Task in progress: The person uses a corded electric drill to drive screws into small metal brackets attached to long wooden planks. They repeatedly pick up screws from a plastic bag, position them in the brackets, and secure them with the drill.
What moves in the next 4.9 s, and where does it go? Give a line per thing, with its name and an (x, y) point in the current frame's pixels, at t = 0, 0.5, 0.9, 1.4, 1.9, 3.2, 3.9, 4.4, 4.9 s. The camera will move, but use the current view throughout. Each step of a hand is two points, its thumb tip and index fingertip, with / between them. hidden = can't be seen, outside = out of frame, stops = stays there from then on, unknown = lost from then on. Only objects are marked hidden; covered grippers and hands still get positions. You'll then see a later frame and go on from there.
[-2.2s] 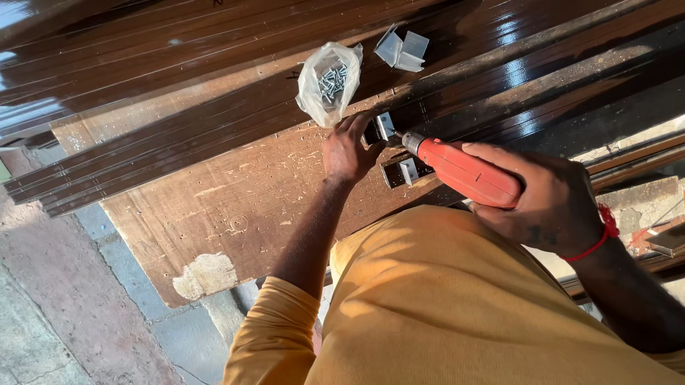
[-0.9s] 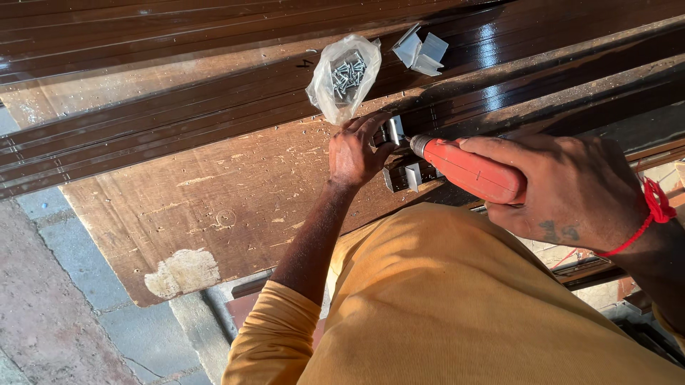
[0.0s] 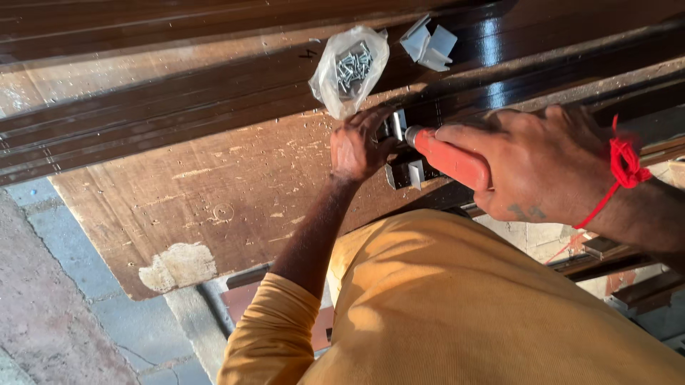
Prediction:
red electric drill: (454, 159) (480, 158) (529, 175) (524, 197) (517, 188) (504, 155) (480, 153) (464, 118) (464, 120)
small silver screw: hidden hidden hidden (282, 99) (333, 102) (424, 101) (411, 103) hidden hidden
left hand: (397, 137)/(389, 108) (399, 139)/(382, 101) (312, 117)/(308, 101) (318, 102)/(311, 104) (329, 105)/(337, 95) (380, 118)/(368, 76) (377, 130)/(364, 95) (379, 126)/(366, 93) (375, 133)/(366, 98)
right hand: (476, 169)/(445, 132) (506, 191)/(480, 127) (530, 220)/(540, 151) (523, 238)/(539, 174) (512, 236)/(535, 163) (503, 194)/(516, 129) (492, 184)/(492, 125) (499, 139)/(455, 90) (515, 133)/(442, 88)

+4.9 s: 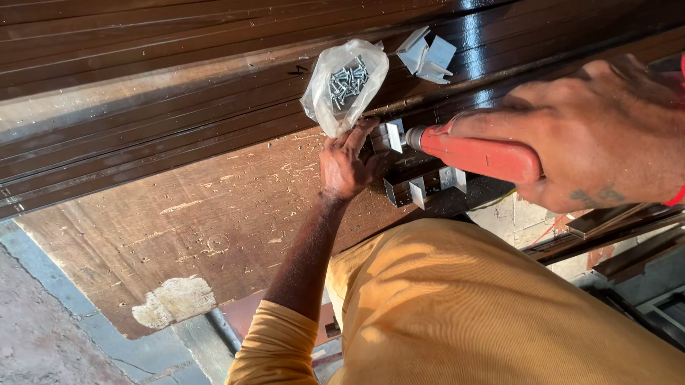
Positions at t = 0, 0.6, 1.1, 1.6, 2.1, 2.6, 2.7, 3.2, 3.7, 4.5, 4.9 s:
red electric drill: (479, 154) (485, 160) (489, 155) (479, 156) (555, 152) (532, 213) (532, 214) (528, 216) (532, 215) (530, 212) (521, 206)
small silver angle bracket: hidden hidden hidden hidden hidden hidden hidden (467, 69) (434, 123) (433, 132) (433, 132)
left hand: (383, 153)/(373, 120) (384, 157)/(376, 124) (388, 154)/(379, 120) (393, 148)/(382, 118) (392, 148)/(378, 113) (403, 117)/(408, 104) (421, 85)/(428, 75) (422, 45)/(426, 31) (374, 125)/(397, 113) (321, 83)/(327, 76) (319, 80)/(322, 65)
right hand: (534, 168)/(455, 120) (531, 181)/(459, 141) (555, 202)/(455, 148) (508, 158)/(432, 145) (588, 182)/(542, 113) (527, 242)/(539, 194) (523, 243)/(540, 196) (521, 242)/(533, 204) (530, 241)/(537, 204) (521, 241)/(535, 201) (517, 236)/(531, 202)

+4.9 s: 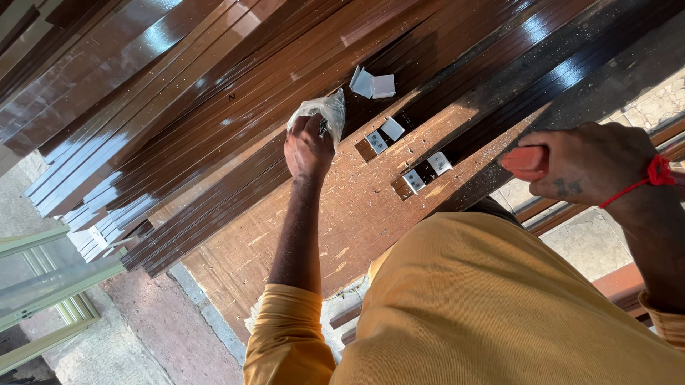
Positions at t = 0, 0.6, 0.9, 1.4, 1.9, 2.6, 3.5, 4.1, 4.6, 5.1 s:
red electric drill: (524, 161) (525, 161) (523, 160) (520, 161) (525, 171) (531, 183) (591, 161) (589, 148) stops
small silver angle bracket: (393, 128) (393, 128) (393, 128) (393, 128) (393, 128) (393, 128) (391, 123) (399, 122) (404, 120) (404, 123)
small silver screw: hidden hidden hidden hidden (306, 135) (380, 138) (429, 94) (434, 79) (439, 74) (449, 72)
left hand: (320, 128)/(320, 118) (303, 118)/(308, 115) (280, 118)/(289, 110) (321, 126)/(316, 126) (297, 135)/(294, 138) (368, 133)/(386, 138) (401, 136)/(379, 114) (404, 135)/(390, 116) stops
right hand: (531, 192)/(537, 154) (530, 189)/(539, 157) (530, 186)/(537, 156) (526, 184)/(539, 159) (534, 200)/(527, 152) (544, 229)/(539, 152) (585, 210)/(606, 135) (582, 198)/(607, 120) (582, 197)/(607, 117) (587, 200)/(613, 118)

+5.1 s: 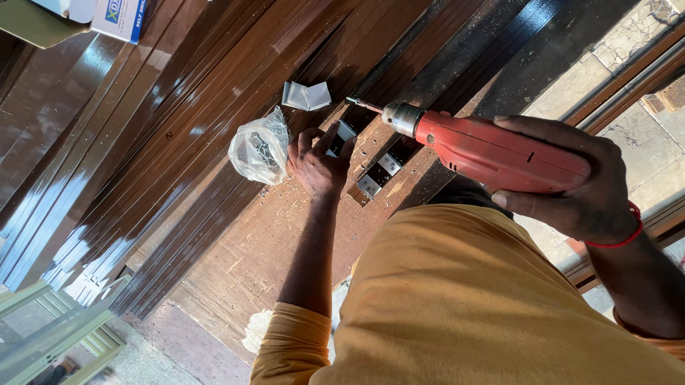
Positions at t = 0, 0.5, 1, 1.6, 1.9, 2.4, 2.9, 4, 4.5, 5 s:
red electric drill: (496, 152) (491, 150) (385, 141) (348, 136) (342, 130) (340, 116) (340, 124) (433, 190) (414, 190) (407, 194)
small silver screw: (352, 99) (348, 103) (314, 156) hidden hidden hidden hidden hidden hidden hidden
left hand: (354, 142)/(335, 126) (355, 143)/(337, 126) (354, 139)/(336, 122) (354, 139)/(337, 125) (356, 136)/(341, 123) (355, 134)/(344, 119) (356, 134)/(343, 119) (351, 158)/(335, 132) stops
right hand: (502, 203)/(509, 125) (498, 202)/(502, 122) (411, 170)/(375, 117) (376, 157)/(337, 124) (369, 145)/(329, 114) (370, 123)/(326, 108) (371, 125)/(326, 118) (448, 220)/(433, 166) (424, 213)/(414, 163) (417, 216)/(407, 169)

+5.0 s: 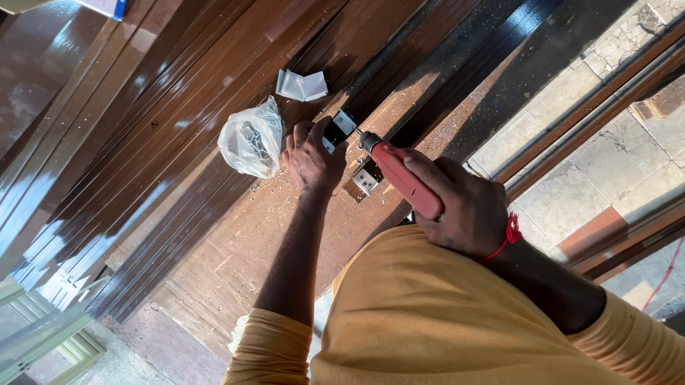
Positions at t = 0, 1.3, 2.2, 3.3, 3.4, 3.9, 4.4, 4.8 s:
red electric drill: (407, 178) (445, 158) (427, 158) (432, 154) (434, 151) (435, 158) (442, 180) (420, 188)
left hand: (343, 146)/(327, 121) (343, 146)/(326, 119) (343, 145)/(326, 118) (341, 147)/(324, 122) (341, 147)/(324, 122) (338, 133)/(317, 110) (295, 131)/(296, 120) (285, 128)/(297, 121)
right hand: (417, 203)/(408, 150) (445, 189)/(459, 136) (430, 183)/(438, 132) (432, 185)/(441, 132) (435, 184)/(445, 131) (437, 191)/(444, 138) (446, 219)/(449, 157) (430, 228)/(424, 166)

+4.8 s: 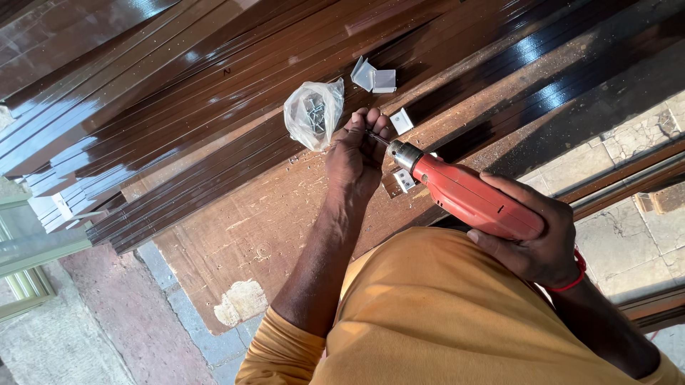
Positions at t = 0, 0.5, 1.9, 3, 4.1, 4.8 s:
red electric drill: (475, 197) (471, 198) (439, 145) (441, 128) (512, 122) (507, 186)
small silver screw: (359, 129) (360, 126) (376, 132) (379, 118) hidden hidden
left hand: (352, 116)/(364, 113) (354, 114)/(366, 106) (387, 156)/(373, 126) (391, 159)/(373, 126) (355, 141)/(353, 119) (311, 108)/(311, 103)
right hand: (474, 235)/(486, 178) (472, 234)/(484, 178) (452, 175)/(438, 118) (471, 144)/(425, 105) (521, 160)/(488, 106) (507, 223)/(520, 156)

